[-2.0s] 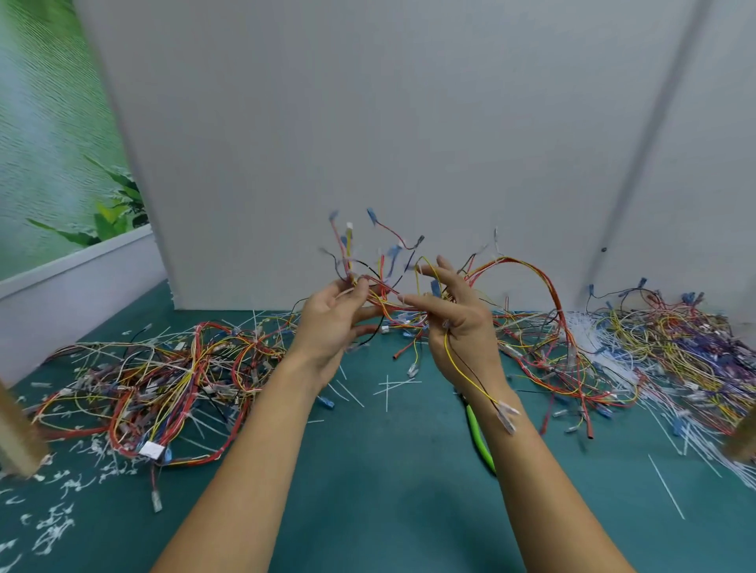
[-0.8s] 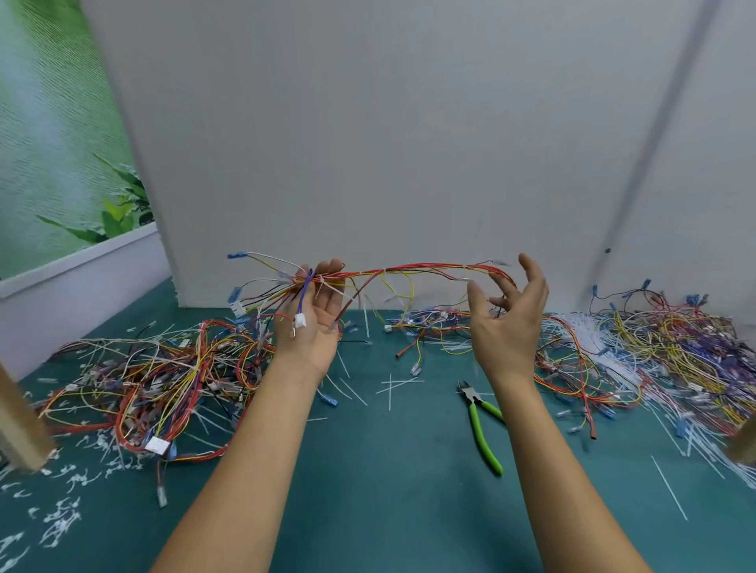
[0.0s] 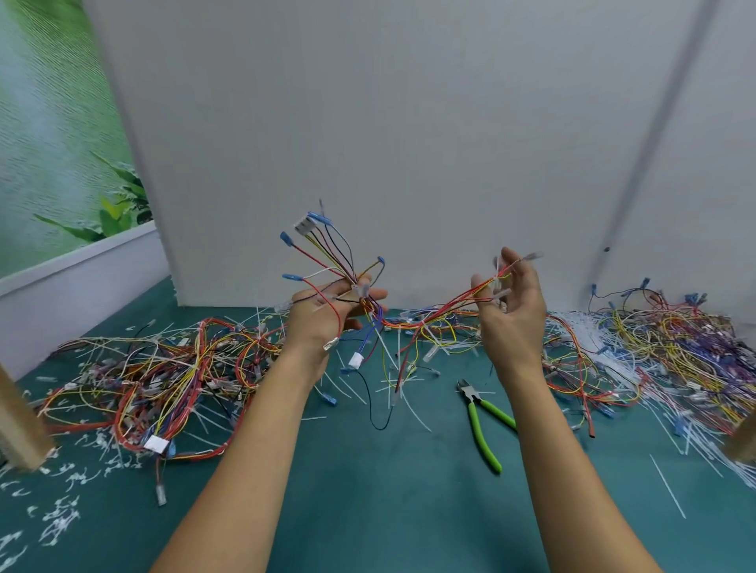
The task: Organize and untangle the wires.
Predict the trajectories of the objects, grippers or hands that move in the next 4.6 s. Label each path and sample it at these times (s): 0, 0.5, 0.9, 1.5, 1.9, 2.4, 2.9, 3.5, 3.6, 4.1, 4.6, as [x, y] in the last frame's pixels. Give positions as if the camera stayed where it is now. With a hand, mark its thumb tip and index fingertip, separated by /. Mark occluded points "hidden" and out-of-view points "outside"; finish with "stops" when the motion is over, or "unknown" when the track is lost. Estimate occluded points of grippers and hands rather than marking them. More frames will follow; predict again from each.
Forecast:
multicolored wire harness: [408, 326] [398, 325] [395, 311] [399, 308] [391, 275] [386, 268] [388, 249] [389, 271] [386, 280] [377, 364] [397, 383]
left hand: [366, 283]/[372, 283] [353, 290]/[360, 300] [350, 291]/[343, 298] [341, 280]/[345, 293] [317, 272]/[325, 280] [310, 268]/[318, 267] [318, 252]/[330, 260] [326, 248]/[334, 267] [318, 247]/[325, 269] [330, 257]/[324, 286] [386, 306]/[375, 323]
right hand: [475, 277]/[499, 252] [466, 290]/[452, 311] [463, 294]/[453, 302] [462, 296]/[461, 295] [460, 297]/[463, 272] [470, 298]/[467, 283] [473, 272]/[460, 271] [452, 304]/[428, 322] [449, 310]/[427, 331] [397, 396]/[418, 427] [423, 305]/[416, 292]

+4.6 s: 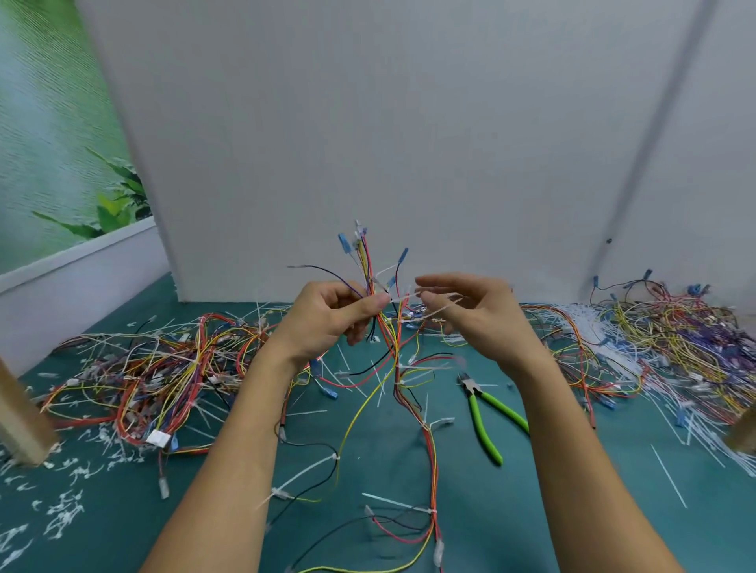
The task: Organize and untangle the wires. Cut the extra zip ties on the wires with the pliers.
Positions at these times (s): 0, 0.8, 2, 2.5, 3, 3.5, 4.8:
multicolored wire harness: [397, 376] [398, 380] [389, 378] [390, 369] [390, 365] [387, 364] [378, 371]
green-handled cutting pliers: [486, 409] [486, 409] [486, 409] [485, 417] [497, 341] [479, 274] [413, 316]
left hand: [386, 299]/[374, 316] [389, 313]/[385, 319] [366, 307]/[368, 313] [358, 294]/[359, 297] [350, 289]/[352, 290] [352, 284]/[351, 287] [360, 283]/[360, 287]
right hand: [422, 297]/[416, 284] [399, 311]/[405, 320] [451, 301]/[455, 309] [463, 424]/[487, 396] [480, 322]/[484, 335] [484, 254]/[461, 267] [404, 319]/[397, 329]

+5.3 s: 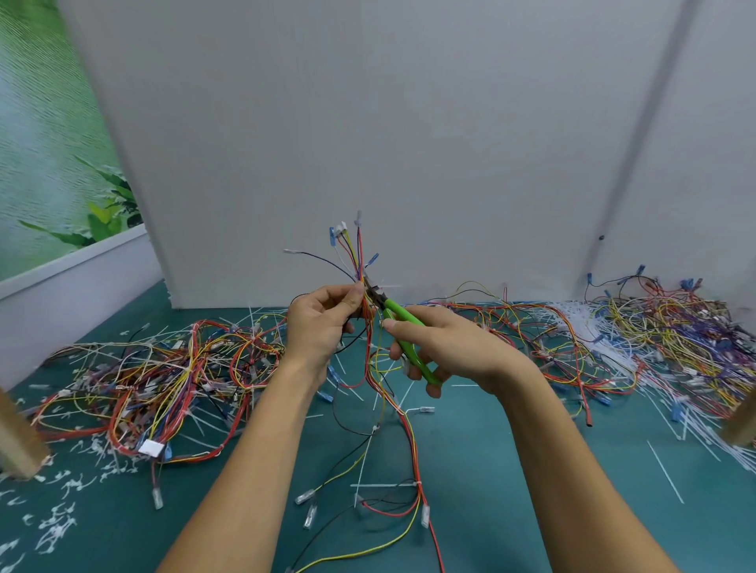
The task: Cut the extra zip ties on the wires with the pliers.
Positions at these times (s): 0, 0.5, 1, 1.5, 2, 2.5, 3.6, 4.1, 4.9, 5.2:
multicolored wire harness: [372, 378] [373, 375] [373, 376] [370, 373] [383, 367] [383, 361] [391, 373] [388, 373] stops
green-handled cutting pliers: [402, 321] [389, 312] [382, 310] [388, 321] [400, 310] [417, 293] [409, 301] [394, 305] [387, 296] [402, 288]
left hand: [360, 285]/[364, 292] [355, 287]/[361, 288] [349, 288]/[355, 287] [351, 286]/[352, 286] [349, 287]/[356, 293] [332, 280]/[344, 285] [387, 320]/[369, 311] [382, 315]/[368, 309] [360, 307]/[351, 308] [363, 308]/[354, 309]
right hand: [383, 321]/[385, 333] [378, 305]/[378, 329] [375, 307]/[377, 331] [372, 307]/[371, 333] [389, 298]/[387, 318] [418, 274]/[401, 294] [408, 283]/[393, 304] [391, 293]/[377, 309] [385, 298]/[374, 300] [401, 292]/[387, 302]

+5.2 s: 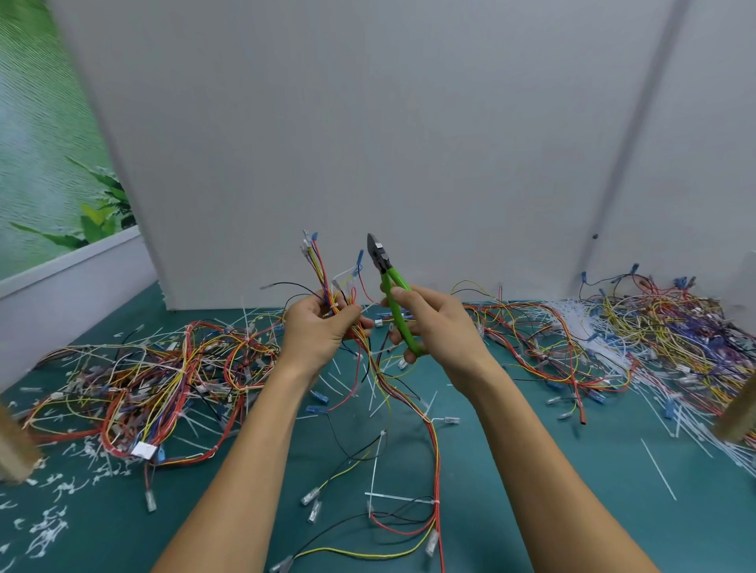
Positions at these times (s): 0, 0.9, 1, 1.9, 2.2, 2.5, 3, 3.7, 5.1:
multicolored wire harness: [378, 373] [390, 368] [388, 364] [363, 328] [366, 328] [364, 329] [365, 329] [359, 325] [362, 333]
green-handled cutting pliers: [393, 287] [421, 274] [419, 277] [377, 309] [375, 310] [368, 310] stops
left hand: [357, 308]/[348, 309] [371, 305]/[365, 294] [364, 302]/[358, 291] [321, 276]/[309, 271] [326, 274]/[314, 272] [326, 275]/[310, 273] [327, 275]/[313, 275] [322, 274]/[307, 276] [334, 280]/[315, 282]
right hand: [394, 291]/[380, 302] [420, 274]/[407, 285] [418, 277]/[406, 285] [370, 325]/[371, 296] [366, 321]/[363, 299] [363, 319]/[362, 304] [365, 318]/[359, 309] [362, 316]/[354, 308] [356, 313]/[345, 321]

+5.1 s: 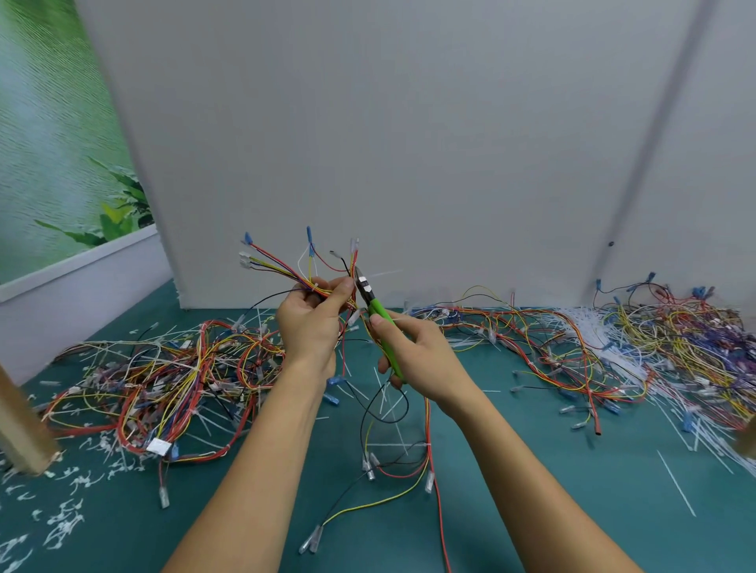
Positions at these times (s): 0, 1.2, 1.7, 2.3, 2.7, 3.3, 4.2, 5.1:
multicolored wire harness: [376, 336] [373, 336] [377, 339] [374, 345] [383, 346] [386, 346] [406, 350] [410, 353]
green-handled cutting pliers: [379, 317] [382, 321] [387, 319] [382, 322] [405, 313] [412, 290] [430, 285] [439, 278]
left hand: [349, 282]/[330, 284] [349, 285]/[335, 286] [357, 286]/[337, 289] [350, 290]/[336, 290] [345, 286]/[328, 286] [348, 275]/[343, 274] [405, 318]/[383, 285] [405, 311]/[386, 291]
right hand: [371, 316]/[360, 324] [378, 309]/[371, 340] [388, 308]/[383, 343] [378, 311]/[370, 334] [402, 301]/[393, 326] [395, 328]/[400, 296] [409, 305]/[410, 292] [414, 300]/[420, 288]

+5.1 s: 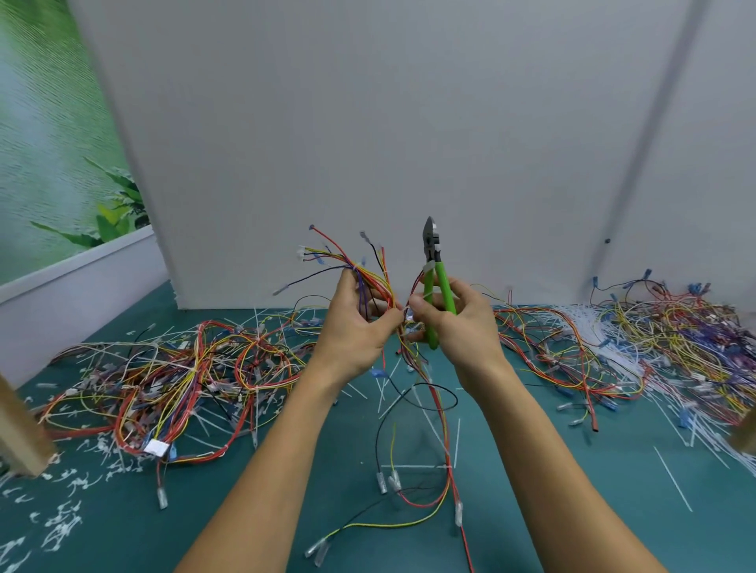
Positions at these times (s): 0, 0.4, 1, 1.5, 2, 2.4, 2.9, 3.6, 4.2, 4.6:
multicolored wire harness: [408, 352] [412, 359] [427, 357] [408, 353] [398, 351] [398, 350] [403, 351] [404, 354] [392, 358] [393, 357]
green-handled cutting pliers: [436, 276] [448, 271] [464, 262] [459, 297] [434, 327] [436, 325] [429, 319] [424, 321] stops
left hand: [402, 309]/[383, 290] [412, 319]/[392, 299] [416, 312]/[395, 293] [391, 300]/[368, 281] [377, 299]/[358, 279] [376, 297]/[357, 281] [385, 301]/[366, 285] [385, 304]/[368, 290] [382, 304]/[362, 284] [384, 297]/[362, 278]
right hand: [411, 299]/[416, 287] [425, 292]/[431, 278] [436, 282]/[441, 268] [465, 323]/[457, 298] [447, 352]/[425, 322] [435, 343]/[423, 322] [429, 337]/[421, 325] [421, 343]/[414, 331] [416, 329]/[424, 344] [413, 332]/[419, 344]

